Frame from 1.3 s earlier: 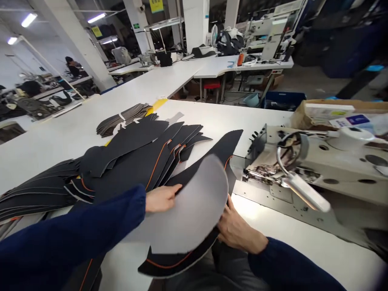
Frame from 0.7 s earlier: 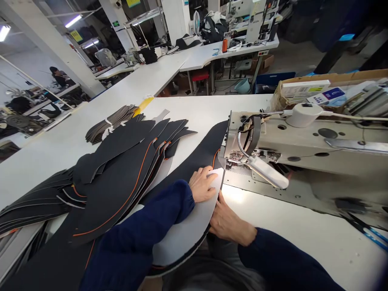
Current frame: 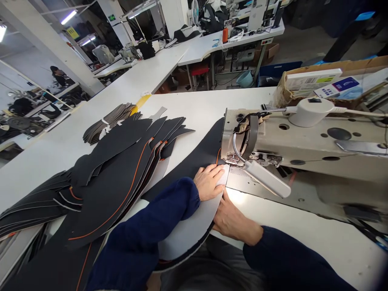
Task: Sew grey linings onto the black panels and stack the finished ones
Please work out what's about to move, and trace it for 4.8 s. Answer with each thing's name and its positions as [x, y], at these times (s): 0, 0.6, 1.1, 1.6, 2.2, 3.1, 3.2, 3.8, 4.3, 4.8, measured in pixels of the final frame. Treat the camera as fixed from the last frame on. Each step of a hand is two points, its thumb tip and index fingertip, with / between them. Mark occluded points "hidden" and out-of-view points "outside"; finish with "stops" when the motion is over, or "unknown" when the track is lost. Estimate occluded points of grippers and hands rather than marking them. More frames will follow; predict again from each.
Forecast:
black panel with orange piping: [185, 170] [186, 169] [188, 171] [192, 162] [195, 152] [194, 142] [195, 139] [191, 138] [188, 136] [185, 138]
grey curved lining piece: [194, 222] [196, 225] [203, 187] [206, 177] [205, 171] [206, 162] [207, 161] [208, 154] [209, 149] [208, 147]
left hand: [224, 186]/[225, 172] [225, 189]/[227, 171] [214, 210]/[222, 195] [220, 202]/[222, 193] [217, 196]/[221, 190] [215, 191]/[220, 183] [216, 191]/[220, 184] [221, 183]/[221, 182] [219, 185]/[218, 185] [222, 182]/[224, 177]
right hand: [209, 221]/[205, 211] [212, 225]/[210, 215] [202, 253]/[201, 233] [218, 231]/[213, 226] [218, 220]/[212, 210] [211, 213]/[208, 211] [212, 213]/[207, 213] [214, 202]/[211, 204] [217, 197]/[212, 192] [220, 196]/[214, 189]

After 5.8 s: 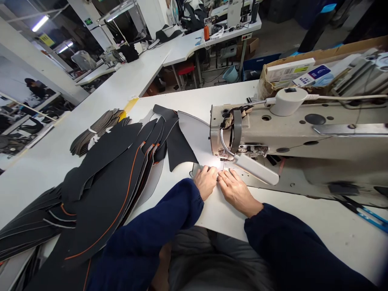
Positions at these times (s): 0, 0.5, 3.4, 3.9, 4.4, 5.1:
black panel with orange piping: [107, 192] [107, 192] [95, 182] [120, 200] [167, 174] [176, 197]
grey curved lining piece: hidden hidden hidden hidden [102, 138] [153, 173]
left hand: [212, 180]/[217, 174] [215, 177]/[216, 178] [123, 209]/[121, 200] [142, 193]/[145, 190] [96, 152]/[98, 152] [139, 173]/[141, 166]
right hand: [224, 182]/[218, 178] [229, 182]/[225, 182] unknown

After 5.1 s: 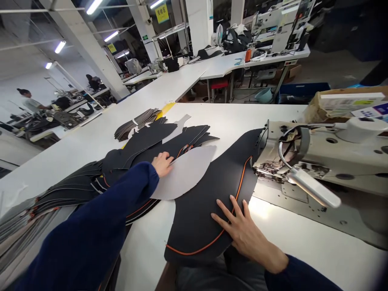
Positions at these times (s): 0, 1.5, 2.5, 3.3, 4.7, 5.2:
black panel with orange piping: [212, 198] [223, 175] [224, 170] [224, 177] [225, 162] [227, 156]
grey curved lining piece: [184, 171] [214, 235] [217, 230] [222, 228] [232, 184] [235, 178]
left hand: [173, 168]/[174, 162] [253, 194]/[251, 179] [254, 195]/[257, 184] [242, 211]/[250, 197] [250, 205]/[250, 197] [245, 205]/[249, 198]
right hand: [225, 238]/[211, 214] [235, 243]/[233, 238] [239, 240]/[237, 239] [232, 249]/[229, 239] [241, 237]/[236, 220] [237, 239]/[233, 220]

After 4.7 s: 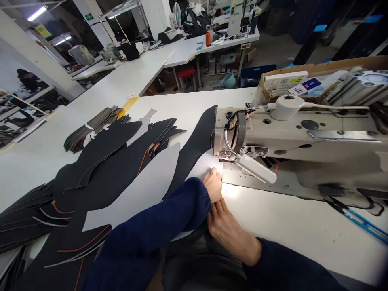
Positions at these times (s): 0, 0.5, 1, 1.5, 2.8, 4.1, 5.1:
black panel with orange piping: [191, 154] [192, 147] [191, 145] [190, 140] [186, 136] [183, 135] [182, 133]
grey curved lining piece: [200, 174] [202, 167] [201, 164] [201, 160] [202, 150] [200, 140] [200, 136]
left hand: [217, 190]/[217, 182] [213, 191]/[216, 183] [214, 192]/[216, 184] [213, 187]/[215, 182] [212, 182]/[211, 181] [213, 181]/[216, 173] [214, 177]/[218, 170]
right hand: [211, 222]/[206, 207] [208, 225]/[202, 209] [207, 218]/[205, 212] [207, 210]/[204, 204] [207, 195]/[204, 190] [219, 187]/[214, 177] [225, 178]/[221, 172]

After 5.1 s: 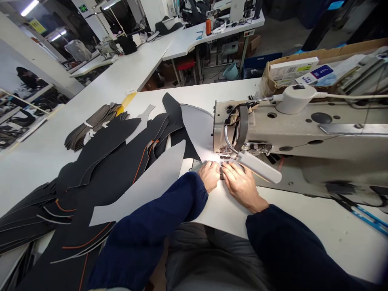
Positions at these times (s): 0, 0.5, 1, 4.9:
black panel with orange piping: [181, 129] [179, 126] [173, 120] hidden
grey curved lining piece: [199, 132] [200, 126] [200, 123] hidden
grey curved lining piece: [149, 184] [149, 184] [149, 184] [69, 193]
black panel with orange piping: [114, 178] [114, 178] [114, 178] [128, 181]
left hand: [216, 174]/[219, 167] [217, 165]/[219, 159] [221, 164]/[221, 162] [25, 194]/[35, 182]
right hand: [227, 175]/[223, 169] [226, 174]/[224, 169] [228, 174]/[225, 168] [139, 187]/[137, 186]

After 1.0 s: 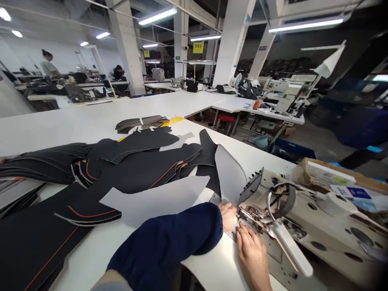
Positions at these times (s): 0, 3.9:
grey curved lining piece: [155, 199] [120, 169]
black panel with orange piping: [133, 175] [142, 184]
left hand: [234, 223]/[233, 221] [111, 157]/[119, 152]
right hand: [239, 238]/[238, 230] [153, 196]/[151, 194]

